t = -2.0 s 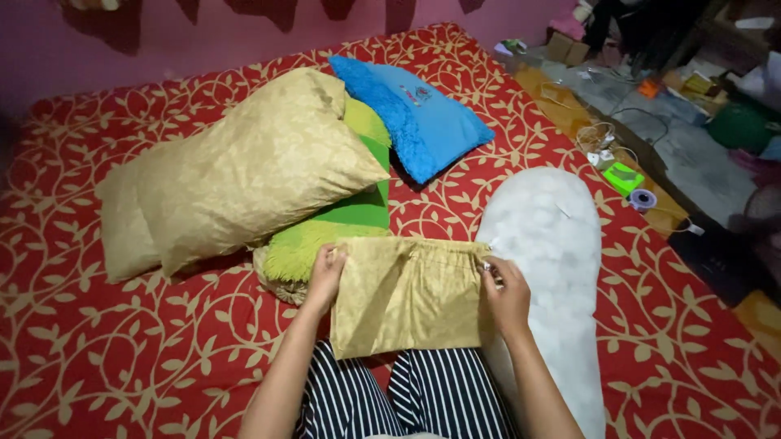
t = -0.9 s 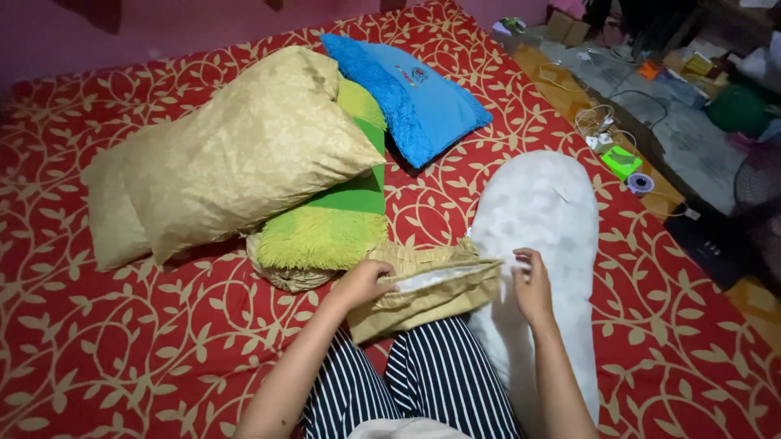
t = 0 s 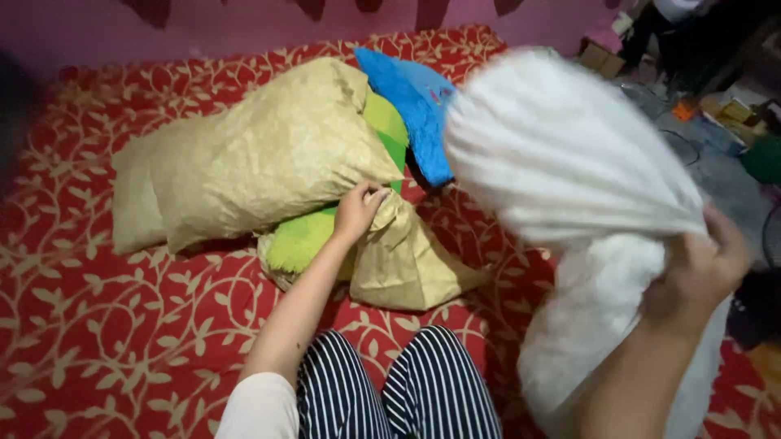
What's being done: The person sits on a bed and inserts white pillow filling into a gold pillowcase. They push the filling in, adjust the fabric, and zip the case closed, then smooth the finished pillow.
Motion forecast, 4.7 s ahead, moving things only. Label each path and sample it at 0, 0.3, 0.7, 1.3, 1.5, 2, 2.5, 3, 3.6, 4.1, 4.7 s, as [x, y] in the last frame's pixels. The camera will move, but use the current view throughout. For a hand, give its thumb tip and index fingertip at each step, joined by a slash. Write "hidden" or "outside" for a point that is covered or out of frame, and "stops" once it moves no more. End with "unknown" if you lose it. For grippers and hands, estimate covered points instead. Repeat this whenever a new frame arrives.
gold bolster pillowcase: [405, 259] [393, 272] [405, 267] [372, 276] [375, 265] [349, 281] [336, 314] [387, 267] [375, 282] [393, 275] [400, 279]
white bolster pillow filling: [598, 232] [523, 233] [512, 333] [484, 340] [466, 345] [480, 330] [506, 311] [484, 340] [494, 338] [498, 340] [498, 345]
left hand: [385, 197]/[380, 196] [376, 196]/[375, 196] [392, 265]/[392, 264] [342, 286]/[341, 283] [359, 290]/[361, 286] [277, 276]/[283, 267] [276, 295]/[282, 290] [371, 272]/[383, 252] [366, 326]/[409, 296] [399, 308]/[418, 283] [371, 312]/[364, 290]
right hand: [665, 243]/[666, 223] [600, 309]/[594, 299] [407, 391]/[385, 328] [393, 368]/[378, 338] [378, 374]/[364, 348] [390, 336]/[380, 313] [488, 319]/[480, 298] [408, 277]/[398, 268] [399, 274]/[389, 273] [411, 273]/[401, 269] [423, 277]/[414, 271]

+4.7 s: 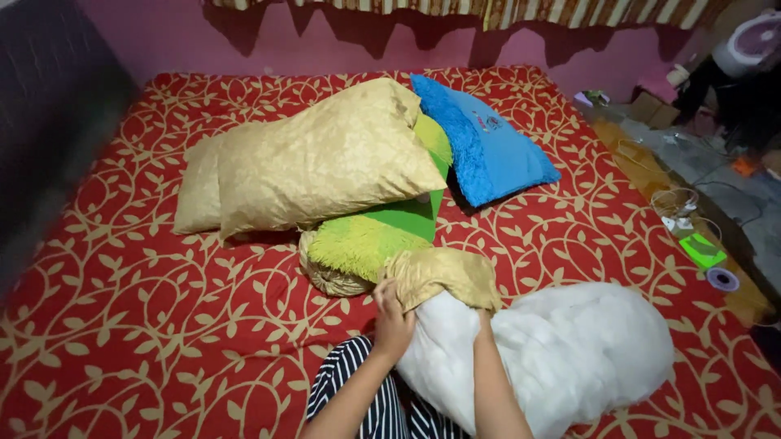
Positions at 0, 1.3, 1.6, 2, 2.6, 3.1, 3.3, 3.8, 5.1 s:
gold bolster pillowcase: [442, 276] [475, 292] [507, 269] [478, 272] [453, 298] [446, 280] [444, 281] [558, 325] [300, 320]
white bolster pillow filling: [537, 354] [551, 357] [555, 351] [541, 352] [550, 356] [550, 345] [551, 348] [546, 433] [532, 354]
left hand: [411, 305]/[407, 282] [381, 251]/[384, 252] [423, 318]/[426, 308] [410, 289]/[419, 273] [454, 389]/[442, 337] [472, 374]/[462, 323] [431, 345]/[449, 330] [400, 280]/[459, 296] [436, 275]/[440, 267]
right hand: [463, 281]/[454, 275] [504, 298]/[496, 287] [534, 283]/[524, 271] [489, 295]/[482, 286] [471, 288]/[467, 278] [471, 366]/[513, 321] [478, 346]/[492, 308] [721, 389]/[709, 384] [458, 365]/[453, 363]

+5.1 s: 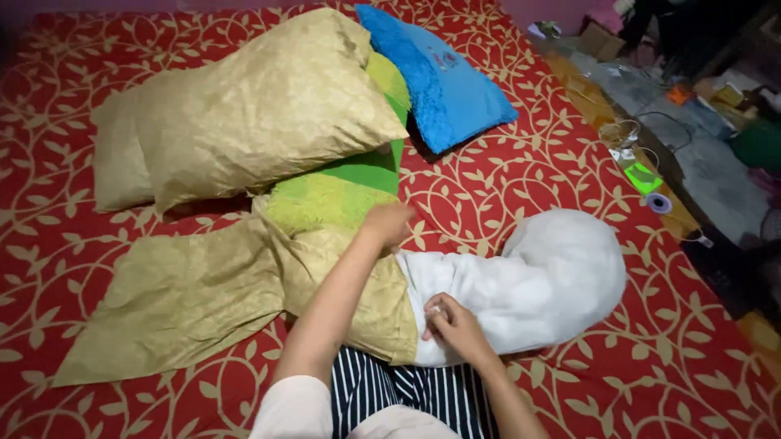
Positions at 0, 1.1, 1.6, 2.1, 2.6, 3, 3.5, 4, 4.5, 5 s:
gold bolster pillowcase: [262, 287] [258, 294] [298, 225] [288, 246] [286, 253] [338, 243] [337, 246] [312, 241] [356, 231] [312, 198]
white bolster pillow filling: [503, 295] [502, 309] [494, 273] [480, 280] [474, 283] [491, 280] [490, 280] [483, 277] [507, 278] [492, 310]
left hand: [403, 226]/[407, 218] [392, 241]/[381, 247] [439, 237]/[427, 238] [332, 237]/[340, 232] [333, 238]/[341, 231] [276, 230]/[275, 222] [278, 230]/[269, 215] [200, 236]/[180, 223] [287, 275]/[279, 255] [184, 268]/[159, 262]
right hand: [431, 313]/[426, 311] [409, 268]/[410, 259] [396, 258]/[397, 242] [360, 314]/[360, 300] [353, 293]/[351, 292] [436, 263]/[434, 265] [427, 263]/[420, 264] [433, 258]/[426, 262] [491, 226]/[474, 221] [543, 226]/[530, 216]

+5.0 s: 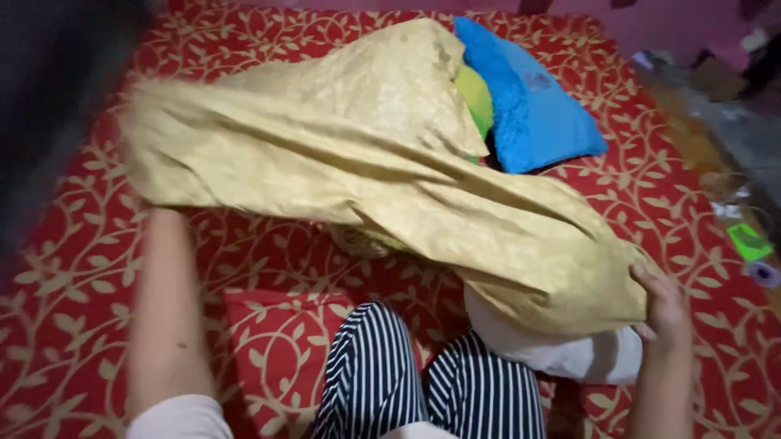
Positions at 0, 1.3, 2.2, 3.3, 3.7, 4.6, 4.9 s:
gold bolster pillowcase: [390, 195] [341, 263] [349, 272] [361, 273] [367, 262] [417, 259] [408, 280]
white bolster pillow filling: [561, 348] [538, 304] [541, 309] [550, 318] [549, 315] [505, 340] [495, 346]
left hand: [265, 236]/[246, 227] [316, 228]/[312, 226] [387, 246]/[365, 231] [342, 246]/[340, 242] [381, 304]/[365, 302] [436, 228]/[408, 212] [429, 263]/[413, 228]
right hand: [636, 270]/[620, 256] [442, 286]/[431, 282] [438, 289]/[427, 281] [383, 259]/[392, 255] [461, 244]/[466, 240] [483, 245]/[494, 234] [441, 227]/[445, 211]

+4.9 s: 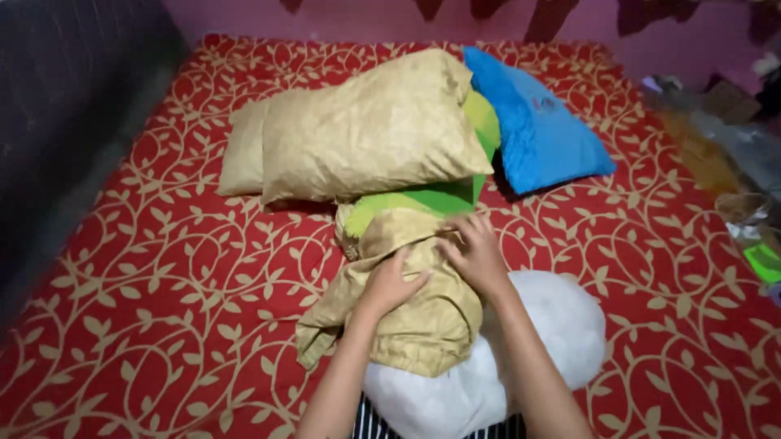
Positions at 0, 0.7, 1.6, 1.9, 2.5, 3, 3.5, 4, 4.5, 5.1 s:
gold bolster pillowcase: [409, 295] [434, 280] [432, 260] [424, 273] [429, 272] [506, 281] [526, 272] [446, 262] [441, 264] [425, 271]
white bolster pillow filling: [494, 354] [499, 369] [497, 355] [500, 358] [507, 348] [480, 396] [468, 393] [501, 356] [516, 344] [498, 352]
left hand: [430, 279]/[414, 244] [433, 291]/[422, 260] [402, 259]/[397, 263] [394, 310]/[390, 311] [370, 250]/[376, 247] [437, 252]/[444, 251] [482, 277]/[476, 261] [459, 270]/[459, 263] [448, 261]/[451, 255] [373, 343]/[376, 324]
right hand: [441, 243]/[445, 227] [508, 220]/[527, 208] [419, 347]/[422, 342] [452, 288]/[462, 275] [455, 324]/[453, 323] [515, 252]/[536, 249] [483, 319]/[486, 315] [487, 275]/[493, 269] [423, 345]/[439, 326] [470, 304]/[470, 291]

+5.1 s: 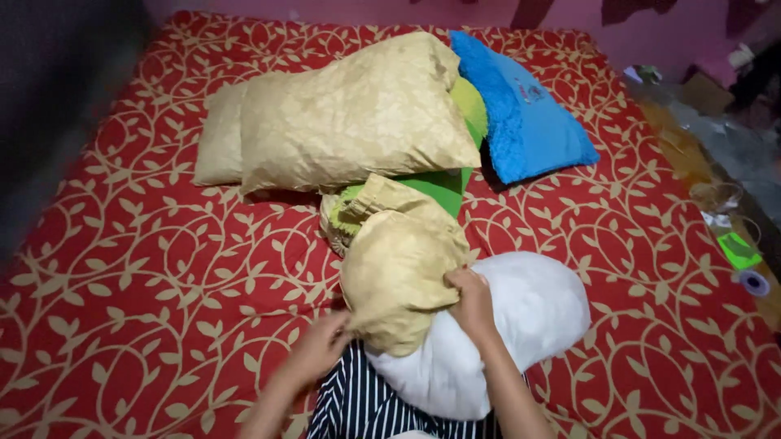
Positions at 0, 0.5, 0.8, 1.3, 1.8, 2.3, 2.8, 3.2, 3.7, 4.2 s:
gold bolster pillowcase: [403, 262] [433, 257] [435, 275] [445, 251] [428, 273] [410, 227] [401, 190] [403, 197] [404, 196] [421, 221]
white bolster pillow filling: [476, 339] [501, 341] [487, 379] [469, 365] [488, 366] [493, 327] [459, 327] [462, 329] [471, 330] [476, 332]
left hand: [352, 337]/[354, 317] [394, 285]/[391, 282] [414, 317]/[411, 316] [419, 285]/[427, 283] [398, 321]/[393, 319] [391, 367]/[392, 361] [379, 293]/[373, 275] [367, 278]/[361, 244] [383, 281]/[394, 265] [370, 276]/[369, 262]
right hand: [448, 293]/[447, 280] [389, 385]/[398, 379] [456, 266]/[468, 255] [442, 328]/[448, 313] [498, 247]/[489, 250] [414, 101]/[407, 101] [425, 167]/[428, 158] [445, 246]/[447, 246] [446, 261]/[448, 255] [422, 313]/[430, 312]

